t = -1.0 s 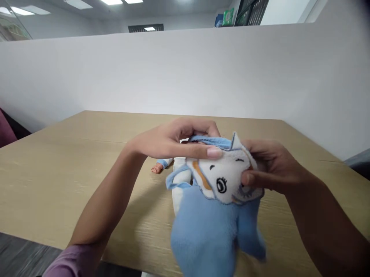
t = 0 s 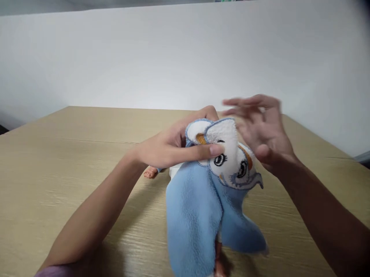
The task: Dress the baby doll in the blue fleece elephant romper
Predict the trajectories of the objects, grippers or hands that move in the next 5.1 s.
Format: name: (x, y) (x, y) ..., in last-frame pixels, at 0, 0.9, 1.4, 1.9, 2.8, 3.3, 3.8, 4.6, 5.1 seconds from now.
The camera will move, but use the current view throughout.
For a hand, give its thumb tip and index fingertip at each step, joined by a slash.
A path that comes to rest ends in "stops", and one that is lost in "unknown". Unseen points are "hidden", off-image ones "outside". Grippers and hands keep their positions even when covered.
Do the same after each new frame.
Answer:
blue fleece elephant romper: (211, 192) (224, 179) (218, 185) (218, 190) (232, 186) (240, 232) (203, 242) (200, 252) (194, 245)
left hand: (229, 155)/(210, 142) (209, 173)/(205, 150) (217, 179)/(208, 160) (198, 194)/(193, 170) (199, 167)/(191, 161) (224, 261)/(218, 228) (186, 233)/(187, 220) (179, 240)/(177, 234) (175, 251)/(181, 239)
right hand: (252, 155)/(242, 108) (258, 173)/(250, 140) (226, 199)/(205, 166) unknown

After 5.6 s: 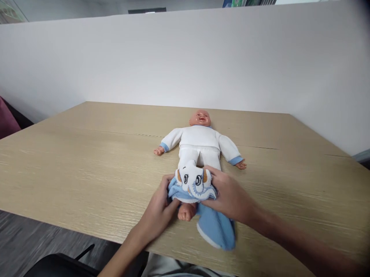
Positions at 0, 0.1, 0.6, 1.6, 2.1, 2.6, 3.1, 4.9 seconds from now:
blue fleece elephant romper: (199, 199) (201, 196) (206, 193) (215, 189) (220, 191) (216, 186) (216, 181) (218, 207)
left hand: (180, 194)/(179, 181) (179, 188)/(181, 181) (188, 177)/(187, 160) (210, 187)/(218, 186) (212, 195)/(222, 193) (197, 195)/(214, 191) (208, 191)/(219, 189) (209, 200)/(215, 183)
right hand: (201, 197)/(197, 190) (202, 195)/(198, 188) (221, 181)/(213, 167) (234, 178)/(220, 172) (237, 177)/(222, 173) (239, 177)/(223, 180) (241, 179)/(225, 185) unknown

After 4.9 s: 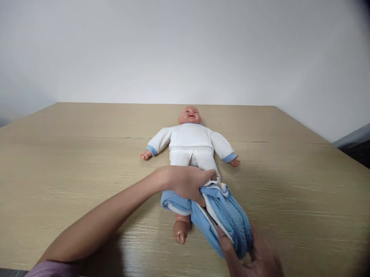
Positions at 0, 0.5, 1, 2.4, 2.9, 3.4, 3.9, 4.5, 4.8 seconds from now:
blue fleece elephant romper: (215, 214) (213, 216) (208, 212) (196, 183) (195, 183) (197, 179) stops
left hand: (205, 208)/(210, 185) (204, 210)/(210, 183) (207, 204)/(213, 179) (179, 173)/(178, 163) (175, 159)/(171, 160) (178, 151)/(179, 155) (177, 147)/(174, 153) (168, 169)/(169, 162) (168, 168)/(175, 162)

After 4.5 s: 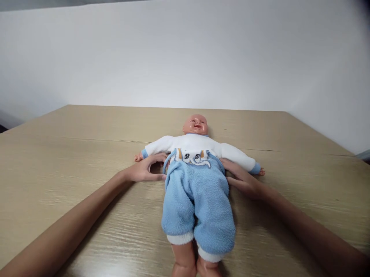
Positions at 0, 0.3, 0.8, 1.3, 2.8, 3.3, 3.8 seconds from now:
blue fleece elephant romper: (197, 192) (198, 190) (201, 188) (198, 190) (196, 182) (195, 184) (193, 187)
left hand: (168, 178)/(170, 170) (168, 177)/(176, 171) (167, 172)/(170, 169) (171, 156)/(176, 158) (172, 157)/(172, 157) (171, 159)/(168, 159) (167, 153)/(170, 152)
right hand: (219, 178)/(211, 172) (218, 170)/(209, 166) (219, 167)/(226, 173) (220, 166)/(216, 162) (223, 162)/(215, 163) (220, 162)/(215, 165) (222, 160)/(216, 159)

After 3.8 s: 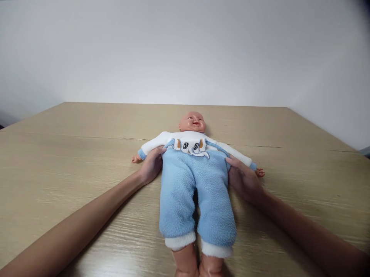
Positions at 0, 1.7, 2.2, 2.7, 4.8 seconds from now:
left hand: (168, 150)/(170, 149) (163, 143)/(164, 144) (164, 152)/(164, 149) (158, 141)/(157, 143) unknown
right hand: (224, 157)/(219, 156) (146, 141)/(151, 140) (176, 133)/(167, 125) (171, 137)/(167, 131) (190, 135)/(196, 133)

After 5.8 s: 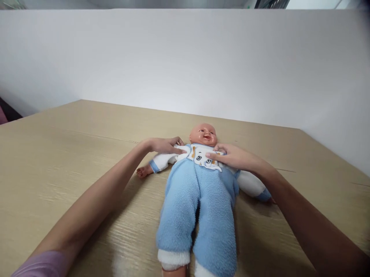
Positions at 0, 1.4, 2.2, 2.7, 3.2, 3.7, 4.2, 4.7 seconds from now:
left hand: (186, 154)/(183, 147) (242, 166)/(241, 162) (234, 155)/(221, 157) (224, 148)/(223, 147) (219, 145)/(216, 143) (223, 153)/(222, 150) (222, 153)/(221, 150) (230, 155)/(230, 152)
right hand: (204, 157)/(210, 155) (230, 162)/(237, 151) (236, 159)/(237, 164) (229, 152)/(225, 162) (230, 153)/(226, 159) (258, 189)/(254, 174) (256, 193)/(258, 179) (242, 187)/(233, 184)

